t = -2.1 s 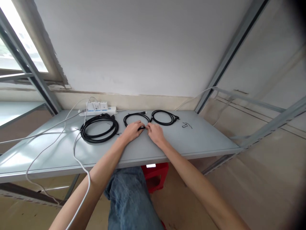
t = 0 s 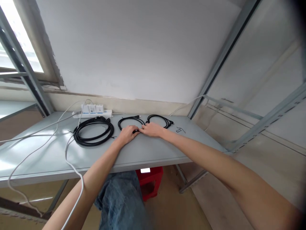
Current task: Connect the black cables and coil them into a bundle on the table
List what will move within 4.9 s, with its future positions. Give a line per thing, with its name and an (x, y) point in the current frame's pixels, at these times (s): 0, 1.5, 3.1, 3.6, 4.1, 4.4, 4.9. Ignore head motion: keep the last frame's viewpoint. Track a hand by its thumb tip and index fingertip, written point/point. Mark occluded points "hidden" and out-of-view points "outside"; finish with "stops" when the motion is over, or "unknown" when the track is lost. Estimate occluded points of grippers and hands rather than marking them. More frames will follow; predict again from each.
black twist tie: hidden hidden (146, 126) (144, 128) (142, 130) stops
right hand: (144, 131)/(142, 131) (139, 130)/(138, 132) (147, 123)/(146, 126) (143, 129)/(139, 130) (143, 130)/(144, 130) (142, 131)/(143, 128) (148, 125)/(148, 124)

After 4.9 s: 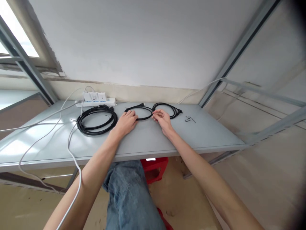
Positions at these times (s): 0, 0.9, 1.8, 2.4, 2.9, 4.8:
left hand: (138, 120)/(138, 121) (133, 111)/(128, 102) (146, 122)/(144, 122) stops
right hand: (153, 113)/(154, 112) (150, 123)/(152, 117) (153, 120)/(153, 122) (150, 119)/(152, 121) (151, 120)/(150, 121) unknown

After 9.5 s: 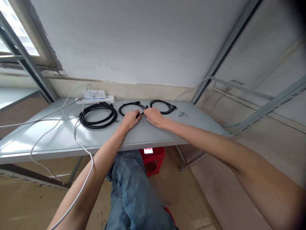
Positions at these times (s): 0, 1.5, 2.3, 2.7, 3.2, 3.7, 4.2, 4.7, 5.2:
small coiled black cable: (132, 109) (125, 108) stops
small coiled black cable: (162, 107) (162, 106) (147, 105) (142, 107) (138, 104) (140, 102) (141, 101) (144, 105) (144, 104)
left hand: (141, 115)/(140, 116) (136, 114)/(137, 110) (133, 98)/(138, 102) (132, 96)/(133, 96) (134, 96)/(129, 95) unknown
right hand: (147, 114)/(146, 115) (157, 111)/(158, 111) (153, 113)/(152, 117) (150, 117)/(151, 121) (147, 117)/(146, 120) (153, 102)/(156, 93) (148, 99)/(153, 104) (153, 95)/(157, 101) (151, 100)/(157, 104)

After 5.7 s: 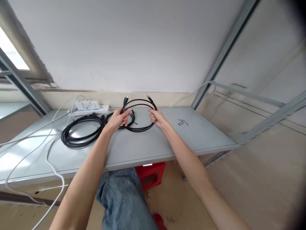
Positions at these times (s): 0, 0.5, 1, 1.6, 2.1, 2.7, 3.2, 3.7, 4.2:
small coiled black cable: (139, 115) (137, 121) (136, 119) (138, 116) (139, 115) (141, 121) (138, 121) (146, 118) (144, 125)
left hand: (131, 109)/(124, 115) (133, 114)/(123, 119) (129, 111)/(121, 115) (131, 111)/(119, 116) (132, 112)/(123, 119) (131, 116)/(123, 124) (133, 113)/(123, 118) (149, 123)/(145, 105) (148, 136)/(144, 137)
right hand: (146, 109)/(155, 112) (144, 112)/(152, 115) (144, 115)/(151, 117) (147, 110)/(155, 112) (150, 107)/(156, 117) (149, 118)/(156, 124) (147, 111)/(157, 118) (155, 116)/(161, 122) (156, 121)/(159, 121)

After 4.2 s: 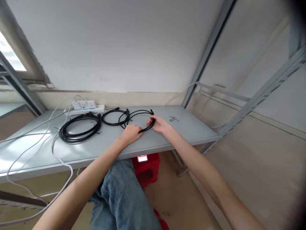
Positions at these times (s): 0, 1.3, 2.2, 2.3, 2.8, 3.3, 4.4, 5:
small coiled black cable: (138, 121) (138, 119) (131, 118) (130, 117) (130, 117) (130, 120) (125, 117) (125, 116)
black twist tie: (172, 119) (172, 119) (172, 119) (172, 119) (163, 116) (152, 112) (136, 119) (136, 123)
left hand: (142, 132)/(139, 133) (133, 120)/(128, 123) (134, 127)/(129, 128) (136, 127)/(130, 127) (136, 126)/(130, 127) (135, 132)/(126, 132) (133, 126)/(129, 127) (131, 123)/(127, 125)
right hand: (149, 117)/(152, 117) (138, 133)/(140, 130) (176, 116)/(174, 114) (179, 117)/(177, 117) (172, 121)/(172, 122) (154, 113)/(152, 115) (133, 116)/(137, 118) (133, 117)/(135, 120)

